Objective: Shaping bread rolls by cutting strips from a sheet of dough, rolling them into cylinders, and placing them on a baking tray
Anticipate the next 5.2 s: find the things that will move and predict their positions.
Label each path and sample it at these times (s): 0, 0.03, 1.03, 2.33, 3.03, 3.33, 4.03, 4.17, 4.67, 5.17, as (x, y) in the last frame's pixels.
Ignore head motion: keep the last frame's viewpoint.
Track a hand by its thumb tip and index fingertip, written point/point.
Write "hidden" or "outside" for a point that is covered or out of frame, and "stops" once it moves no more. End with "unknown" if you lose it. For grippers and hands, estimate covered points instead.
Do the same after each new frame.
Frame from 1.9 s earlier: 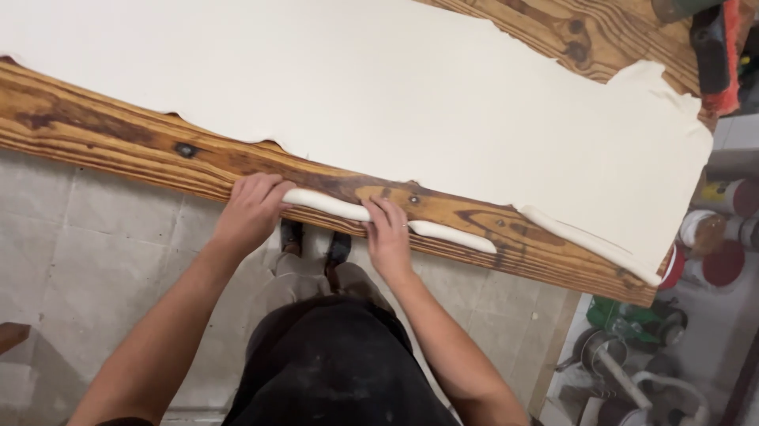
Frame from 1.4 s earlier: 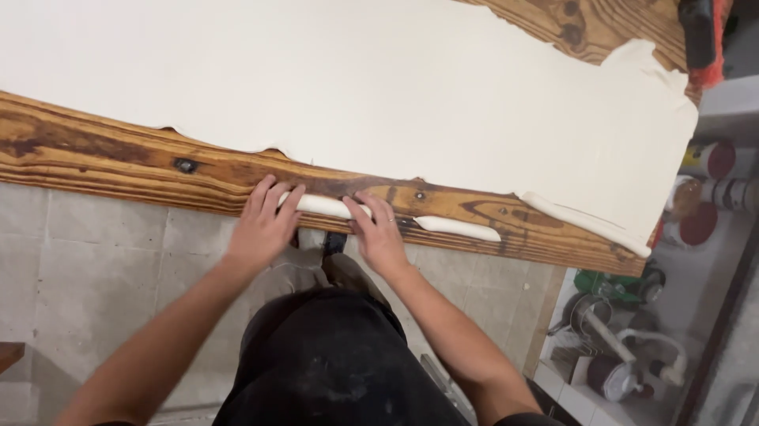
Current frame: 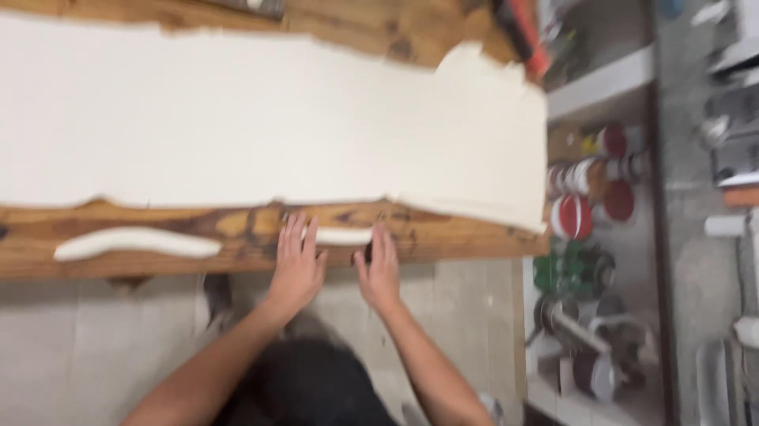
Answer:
longer dough roll: (138, 239) (138, 239) (138, 239) (138, 239) (141, 264) (101, 289) outside outside outside outside
shorter dough roll: (342, 237) (342, 235) (336, 244) (330, 239) (323, 223) (233, 223) outside outside outside outside
left hand: (322, 252)/(315, 219) (321, 251)/(316, 219) (318, 255)/(330, 237) (293, 257)/(295, 234) (137, 284)/(158, 253) (110, 299)/(132, 282) outside outside outside outside
right hand: (359, 253)/(376, 226) (358, 251)/(374, 224) (360, 250)/(345, 236) (351, 247)/(353, 225) (342, 202)/(336, 191) (266, 194)/(239, 206) outside outside outside outside

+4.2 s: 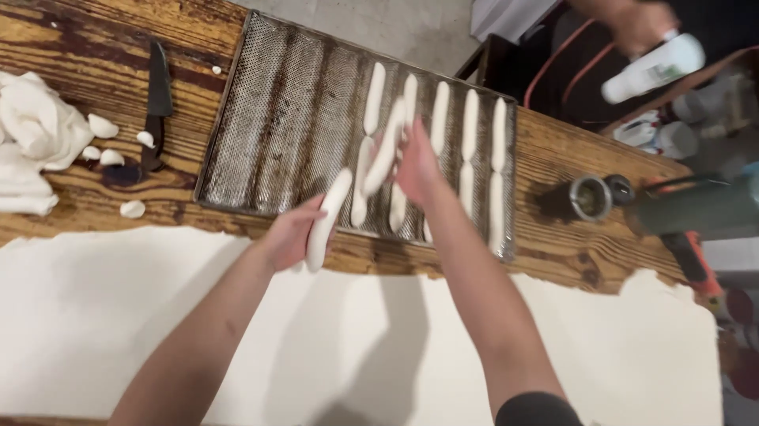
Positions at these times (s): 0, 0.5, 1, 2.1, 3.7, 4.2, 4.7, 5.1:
longer dough roll: (327, 218) (327, 168) stops
shorter dough roll: (387, 149) (338, 81) (338, 81) (341, 86) stops
left hand: (325, 217)/(338, 195) (326, 162)/(315, 147) (307, 162)/(318, 144) unknown
right hand: (419, 117)/(397, 119) (362, 101)/(354, 98) (361, 136)/(345, 127) (376, 63)/(361, 52) outside/(374, 425) outside outside outside

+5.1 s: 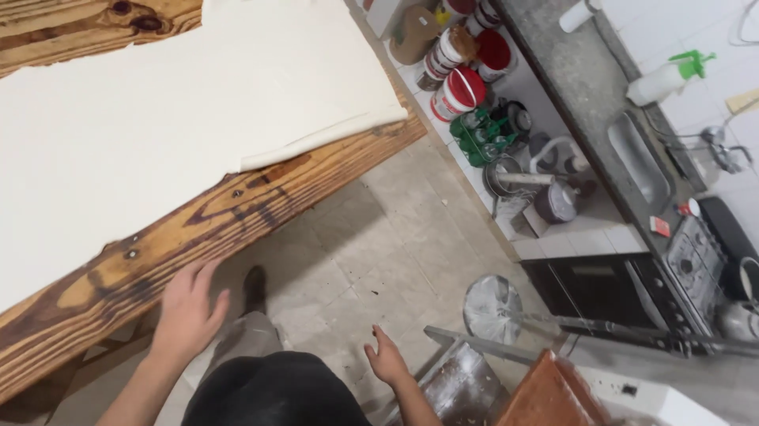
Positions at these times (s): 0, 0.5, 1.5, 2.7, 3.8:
long dough rope: (324, 138) (321, 140) (313, 170) (313, 162) (287, 163)
left hand: (224, 292)/(218, 258) (310, 178)/(304, 145) (295, 176)/(283, 181) (375, 152)/(351, 121) (289, 140)/(257, 117)
right hand: (366, 344)/(376, 324) (390, 216)/(402, 190) (383, 126)/(369, 123) (353, 161)/(344, 129) (368, 109)/(362, 85)

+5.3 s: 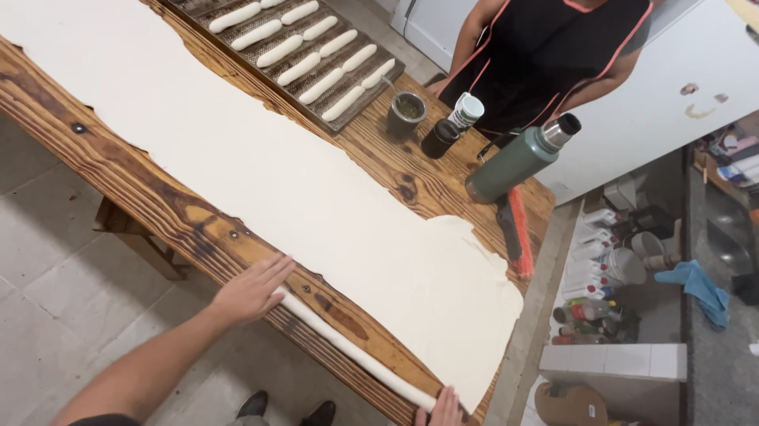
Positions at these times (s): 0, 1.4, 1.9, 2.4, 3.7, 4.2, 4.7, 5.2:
long dough rope: (346, 348) (346, 324) (347, 323) (356, 309) (342, 310) (339, 324) (335, 332) (342, 329)
left hand: (287, 297)/(295, 267) (304, 285)/(311, 265) (420, 369)/(426, 337) (405, 324)/(414, 292) (320, 278)/(317, 243) (297, 278)/(303, 255) (281, 265)/(287, 250) (282, 250)/(294, 241)
right hand: (419, 405)/(444, 385) (420, 395)/(433, 372) (416, 366)/(434, 348) (436, 357)/(457, 343) (435, 366)/(455, 354) (432, 381)/(451, 365) (443, 385)/(448, 372) (476, 394)/(458, 370)

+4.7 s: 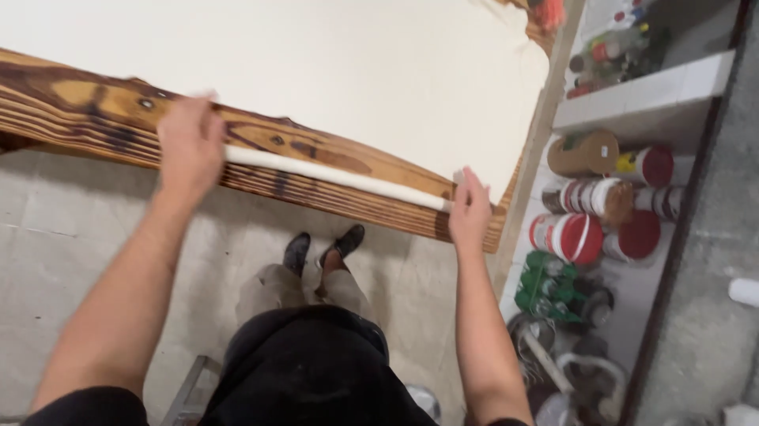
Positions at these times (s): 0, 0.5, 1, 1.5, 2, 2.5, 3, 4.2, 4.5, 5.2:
left hand: (220, 118)/(215, 95) (193, 102)/(211, 81) (201, 125)/(212, 99) (198, 97)/(186, 47) (201, 127)/(204, 97) (193, 76)/(187, 34) (205, 128)/(210, 94) (205, 95)/(191, 51) (207, 133)/(202, 94) (213, 114)/(201, 70)
right hand: (462, 185)/(465, 170) (501, 186)/(476, 166) (477, 193)/(454, 171) (466, 175)/(485, 157) (465, 196)/(468, 173) (466, 172)/(490, 149) (461, 202)/(464, 178) (449, 186)/(466, 166) (451, 207)/(453, 191) (454, 178)/(456, 174)

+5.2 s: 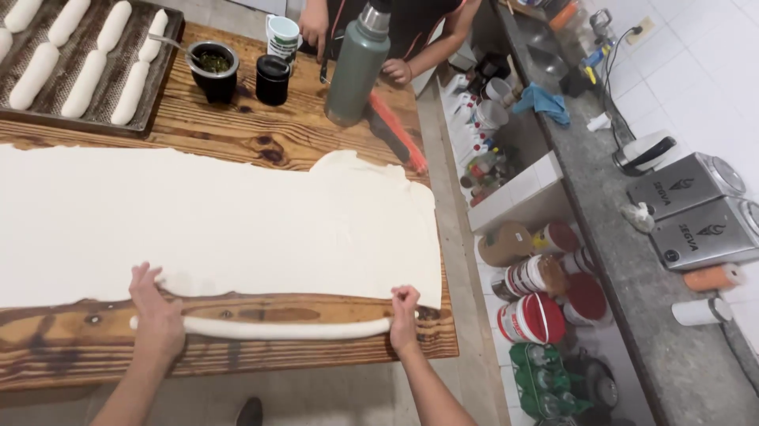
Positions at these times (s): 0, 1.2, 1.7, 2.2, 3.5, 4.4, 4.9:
long dough rope: (280, 331) (280, 316) (289, 319) (286, 319) (294, 315) (281, 326) (253, 325)
left hand: (172, 304)/(162, 270) (159, 298)/(150, 272) (154, 325)/(153, 302) (177, 340)/(188, 335) (217, 330)/(213, 298) (205, 341)/(201, 314) (135, 307)/(138, 307)
right hand: (397, 298)/(398, 294) (389, 303)/(390, 294) (405, 325)/(400, 308) (354, 293)/(354, 287) (370, 343)/(382, 315) (364, 336)/(370, 309) (296, 278)/(280, 274)

